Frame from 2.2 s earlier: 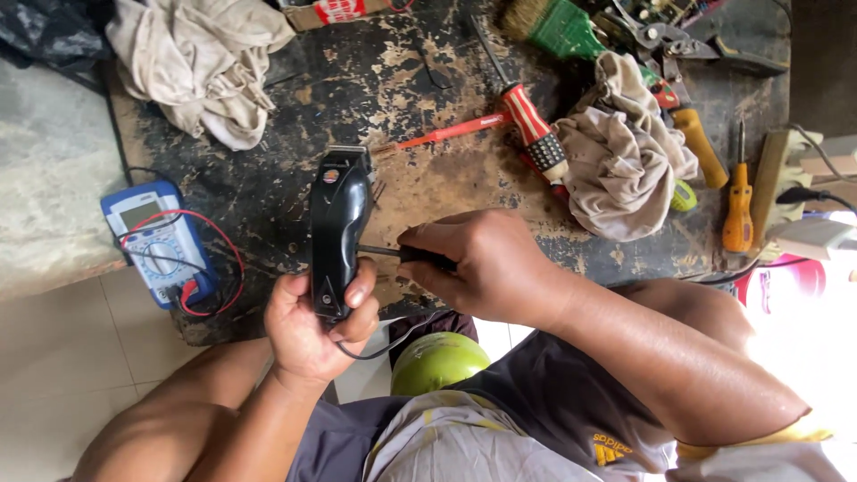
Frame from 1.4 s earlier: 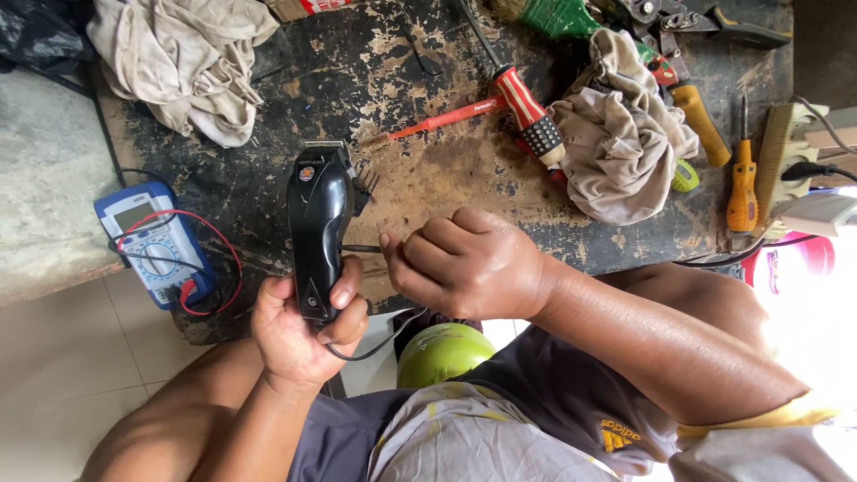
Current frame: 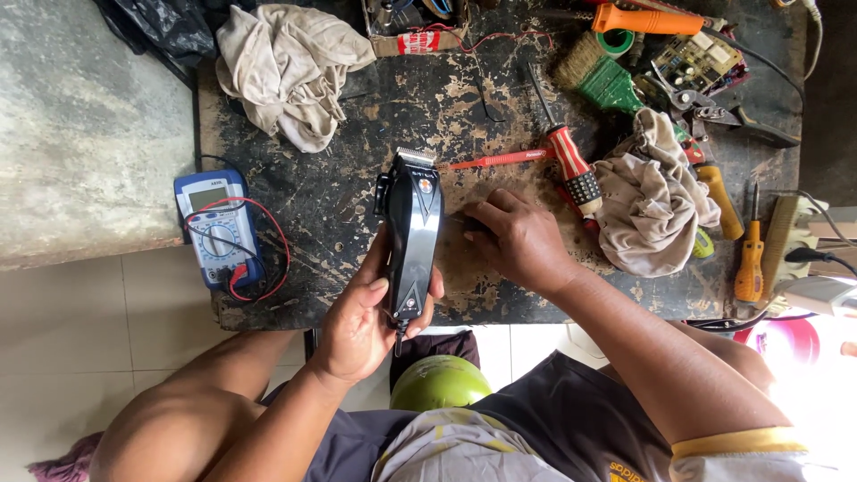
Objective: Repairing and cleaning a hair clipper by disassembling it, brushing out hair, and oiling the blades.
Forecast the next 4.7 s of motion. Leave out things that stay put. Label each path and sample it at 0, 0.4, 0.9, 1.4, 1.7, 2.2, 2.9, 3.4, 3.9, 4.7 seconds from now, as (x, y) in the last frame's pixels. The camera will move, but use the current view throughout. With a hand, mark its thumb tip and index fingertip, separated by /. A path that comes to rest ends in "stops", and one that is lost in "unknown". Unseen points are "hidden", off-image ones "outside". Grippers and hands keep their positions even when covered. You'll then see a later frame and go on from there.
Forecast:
black hair clipper: (412, 238) (417, 240) (413, 242) (410, 242) (412, 245) (426, 239) (519, 236) (508, 327) (491, 315) (424, 283)
black-handled screwdriver: (469, 224) (469, 222) (468, 221) (469, 221) (470, 220) (486, 227) (476, 240) stops
left hand: (386, 286)/(405, 212) (391, 290)/(409, 213) (379, 279)/(403, 217) (371, 277)/(396, 219) (375, 277)/(398, 217) (415, 284)/(412, 209) (475, 318)/(461, 243) (437, 312)/(438, 269) (452, 338)/(484, 287) (431, 272)/(422, 252)
right hand: (472, 230)/(466, 213) (473, 230)/(465, 213) (471, 230)/(465, 211) (471, 231)/(465, 212) (471, 232)/(466, 211) (468, 225)/(473, 213) (511, 254)/(506, 223) (532, 349)/(500, 312) (512, 341)/(480, 303) (648, 143)/(662, 133)

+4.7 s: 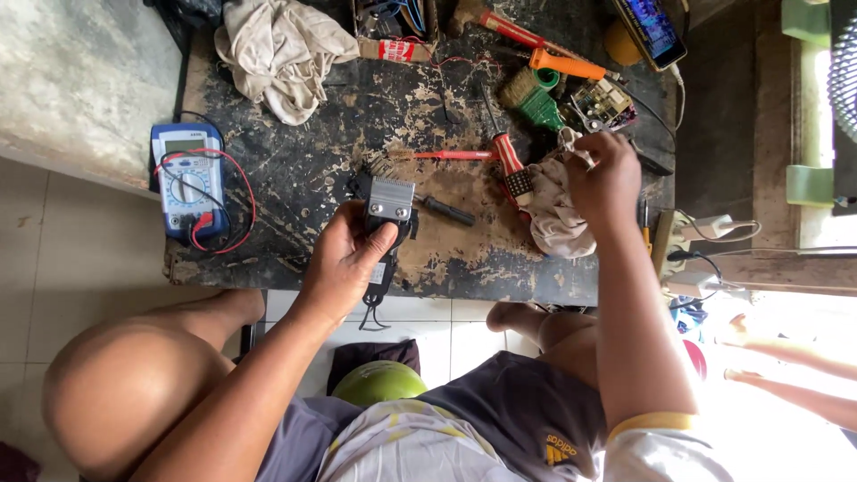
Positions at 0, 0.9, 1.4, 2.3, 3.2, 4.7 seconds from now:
black hair clipper: (386, 236) (393, 220) (398, 226) (397, 236) (390, 253) (394, 268)
green paintbrush with red handle tip: (546, 114) (584, 110) (562, 171) (540, 184) (565, 147) (514, 184)
left hand: (394, 222)/(386, 212) (407, 235)/(382, 206) (413, 244)/(384, 217) (408, 247)/(388, 228) (378, 233)/(400, 233) (382, 228)/(426, 245)
right hand: (567, 157)/(577, 149) (620, 129)/(624, 116) (603, 151)/(628, 156) (567, 164)/(587, 166) (585, 133)/(616, 143) (514, 191)/(542, 194)

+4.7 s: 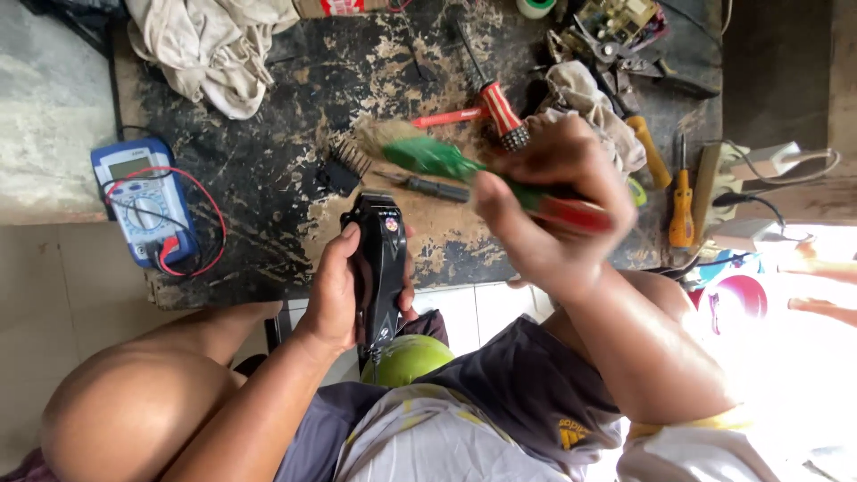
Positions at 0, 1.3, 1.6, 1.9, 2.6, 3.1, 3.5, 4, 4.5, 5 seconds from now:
black hair clipper: (378, 268) (367, 266) (373, 267) (376, 269) (373, 261) (365, 256) (359, 260) (356, 266) (363, 270) (371, 269)
green paintbrush with red handle tip: (479, 174) (496, 185) (489, 177) (485, 179) (505, 160) (511, 147) (502, 148) (500, 153) (499, 174) (493, 174)
left hand: (355, 227)/(413, 234) (338, 223)/(404, 227) (345, 227)/(408, 233) (352, 228)/(413, 234) (346, 231)/(402, 208) (328, 240)/(389, 220) (328, 231)/(389, 198) (338, 242)/(399, 213) (334, 238)/(401, 210) (346, 241)/(414, 216)
right hand: (482, 182)/(519, 181) (505, 182)/(543, 191) (487, 189)/(529, 191) (482, 197)/(523, 193) (516, 162)/(553, 172) (526, 141)/(562, 153) (514, 144)/(549, 152) (507, 146)/(546, 158) (540, 172)/(579, 173) (491, 182)/(531, 187)

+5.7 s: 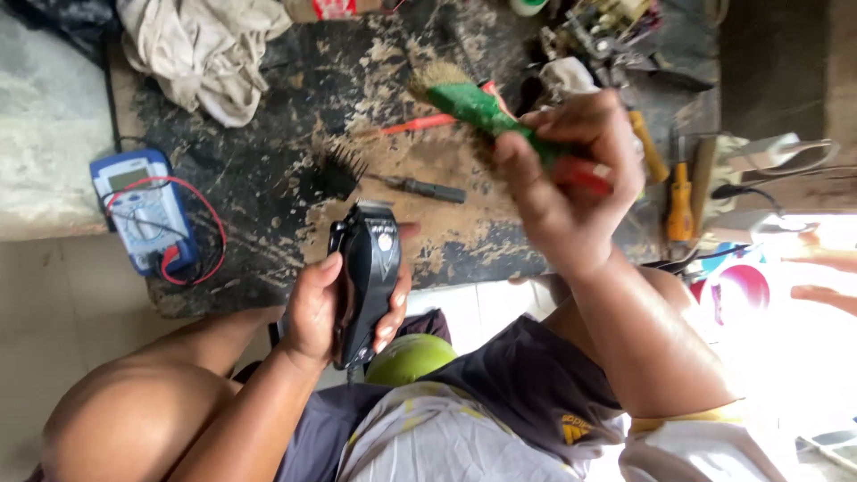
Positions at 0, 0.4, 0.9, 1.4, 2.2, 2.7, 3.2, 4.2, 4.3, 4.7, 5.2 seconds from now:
black hair clipper: (366, 284) (354, 300) (352, 289) (350, 295) (359, 302) (356, 293) (357, 287) (351, 281) (353, 279) (363, 283) (375, 290)
green paintbrush with red handle tip: (506, 127) (582, 56) (529, 97) (529, 97) (529, 97) (550, 80) (540, 62) (566, 67) (572, 66) (617, 73) (522, 118)
crumpled beige rag: (569, 87) (569, 87) (569, 87) (569, 87) (591, 143) (562, 176) (560, 166) stops
left hand: (338, 259)/(415, 229) (304, 273)/(407, 247) (311, 270)/(391, 231) (311, 270)/(393, 238) (311, 273)/(410, 260) (302, 256)/(401, 253) (309, 246)/(401, 247) (301, 241)/(396, 243) (307, 247)/(397, 245) (328, 246)/(411, 252) (330, 221)/(405, 304)
right hand: (509, 140)/(549, 148) (571, 95)/(597, 95) (535, 162)/(557, 109) (465, 221)/(458, 194) (530, 148)/(534, 105) (562, 137)/(562, 105) (550, 122)/(553, 103) (583, 107)/(593, 73) (618, 84)/(623, 60) (591, 61)/(608, 60) (503, 117)/(507, 106)

